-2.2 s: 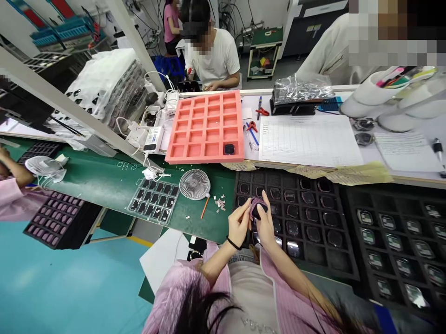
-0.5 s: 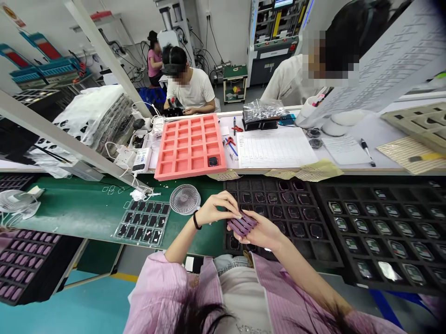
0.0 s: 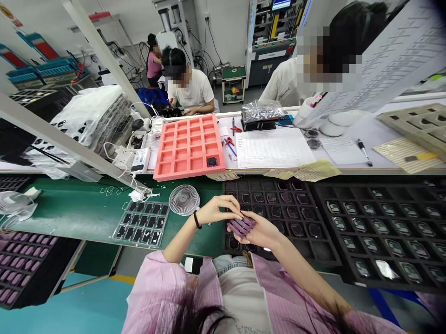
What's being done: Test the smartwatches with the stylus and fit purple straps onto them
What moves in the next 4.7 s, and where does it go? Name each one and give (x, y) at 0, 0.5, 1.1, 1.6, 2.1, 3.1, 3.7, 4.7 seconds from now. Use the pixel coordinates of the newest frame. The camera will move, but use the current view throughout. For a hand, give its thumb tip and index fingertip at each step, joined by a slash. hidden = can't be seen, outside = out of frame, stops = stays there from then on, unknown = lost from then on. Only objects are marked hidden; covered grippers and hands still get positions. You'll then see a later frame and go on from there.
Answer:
stack of purple smartwatch bodies: (241, 225) (244, 218) (249, 213) (248, 219) (252, 216) (252, 219) (253, 209) (252, 185)
purple smartwatch body: hidden hidden hidden hidden (231, 220) (240, 215) (229, 198) hidden
left hand: (241, 219)/(241, 219) (247, 233)/(251, 208) (256, 223)/(254, 204) (256, 231)/(257, 211) (234, 211)/(235, 209) (239, 218)/(239, 212) (233, 199)/(234, 193) (254, 191)/(255, 180)
right hand: (239, 211)/(233, 219) (241, 211)/(237, 201) (249, 214)/(243, 208) (247, 220)/(244, 214) (246, 213)/(246, 212) (247, 217)/(248, 217) (247, 207)/(248, 206) (251, 179)/(247, 182)

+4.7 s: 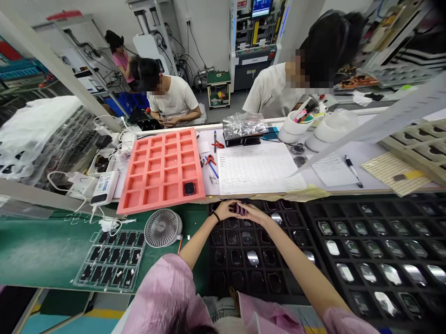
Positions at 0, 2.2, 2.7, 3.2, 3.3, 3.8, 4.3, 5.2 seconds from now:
stack of purple smartwatch bodies: hidden hidden hidden hidden hidden (268, 232) (236, 259) (229, 267)
left hand: (241, 216)/(242, 202) (292, 203)/(297, 192) (294, 222)/(296, 216) (281, 219)/(282, 215) (280, 219)/(282, 216) (265, 235)/(273, 220) (198, 248)/(200, 244) (216, 278)/(217, 276)
right hand: (237, 204)/(234, 206) (271, 245)/(267, 230) (273, 246)/(268, 231) (274, 246)/(268, 231) (274, 246)/(267, 233) (268, 229)/(266, 220) (234, 250)/(229, 246) (228, 251)/(216, 253)

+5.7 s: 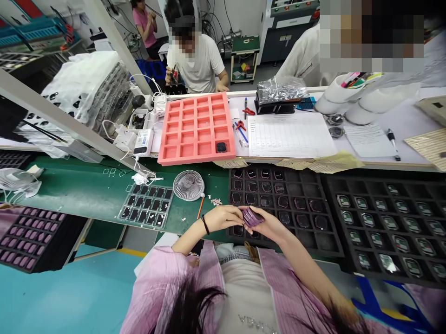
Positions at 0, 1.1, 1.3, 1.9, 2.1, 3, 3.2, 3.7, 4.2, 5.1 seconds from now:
stack of purple smartwatch bodies: (252, 217) (248, 216) (248, 213) (248, 226) (244, 239) (252, 225) (254, 220) (255, 224) (255, 229) (256, 234)
left hand: (243, 225)/(244, 227) (219, 210)/(220, 210) (232, 215)/(234, 212) (240, 231)/(242, 232) (243, 246)/(235, 236) (217, 206)/(219, 206) (226, 205)/(226, 199) (250, 225)/(251, 224) (251, 232)/(253, 230) (223, 203)/(222, 202)
right hand: (249, 208)/(239, 210) (248, 206)/(239, 205) (250, 204)/(239, 203) (243, 216)/(235, 214) (242, 230)/(236, 231) (252, 215)/(245, 212) (254, 210)/(244, 208) (250, 209)/(245, 219) (249, 214)/(243, 223) (251, 225)/(245, 223)

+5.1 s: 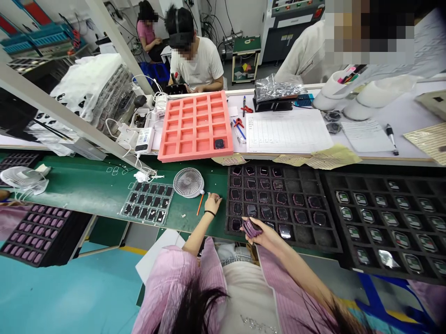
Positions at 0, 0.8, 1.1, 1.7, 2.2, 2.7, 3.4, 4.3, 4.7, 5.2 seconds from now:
stack of purple smartwatch bodies: (252, 228) (256, 204) (261, 203) (266, 200) (259, 203) (257, 208) (266, 202) stops
left hand: (222, 199)/(220, 199) (254, 204)/(251, 198) (256, 202)/(256, 197) (259, 209)/(261, 198) (257, 214)/(265, 193) (261, 216)/(265, 199) (241, 185)/(242, 183) (244, 177)/(251, 172) (242, 173)/(248, 168) (254, 177)/(262, 171)
right hand: (248, 219)/(241, 218) (259, 199)/(258, 188) (263, 200)/(265, 186) (266, 199)/(272, 185) (255, 200)/(269, 185) (257, 208)/(251, 196) (263, 200)/(260, 196) (263, 204)/(261, 201) stops

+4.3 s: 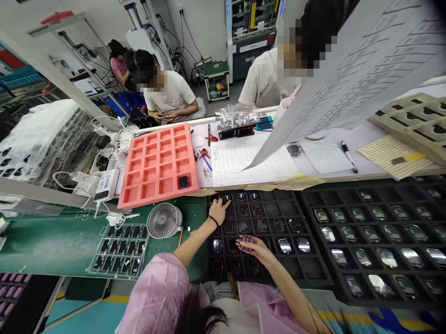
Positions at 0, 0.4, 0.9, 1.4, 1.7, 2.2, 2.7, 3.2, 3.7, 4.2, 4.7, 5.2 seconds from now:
stack of purple smartwatch bodies: (247, 242) (248, 242) (247, 241) (248, 241) (248, 242) (249, 242) (247, 243) (246, 243) (247, 243) (247, 243) (254, 244) (288, 217)
left hand: (222, 208)/(230, 200) (220, 204)/(226, 196) (233, 206)/(240, 197) (247, 201)/(253, 191) (240, 204)/(247, 195) (231, 206)/(239, 200) (213, 204)/(218, 199) (211, 203)/(216, 198) stops
right hand: (242, 243)/(241, 237) (242, 243)/(241, 237) (242, 243)/(241, 237) (242, 243)/(241, 237) (241, 243)/(240, 237) (242, 243)/(241, 236) (242, 243)/(240, 237) (242, 244)/(240, 237) (242, 243)/(241, 237) (242, 244)/(241, 237) (250, 242)/(247, 235) (284, 214)/(283, 209)

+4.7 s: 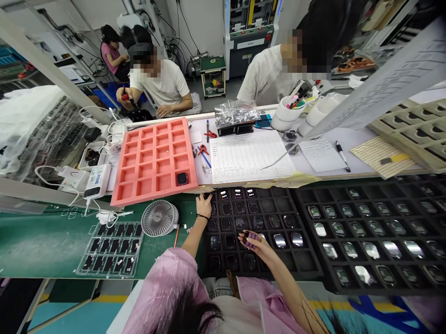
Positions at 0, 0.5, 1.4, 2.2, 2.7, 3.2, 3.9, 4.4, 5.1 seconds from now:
stack of purple smartwatch bodies: (252, 240) (285, 214) (270, 205) hidden hidden hidden hidden hidden hidden
left hand: (207, 200)/(211, 194) (209, 200)/(211, 194) (209, 199)/(211, 194) (209, 199)/(211, 194) (209, 199)/(211, 194) (210, 201)/(211, 195) (269, 192)/(274, 184) (255, 212)/(256, 204) (241, 212)/(246, 205)
right hand: (248, 239)/(245, 231) (281, 211)/(279, 206) (266, 202)/(267, 199) (281, 181)/(279, 187) (274, 193)/(277, 190) (274, 200)/(274, 192) (271, 203)/(271, 196) (271, 209)/(273, 199) (262, 228)/(267, 214)

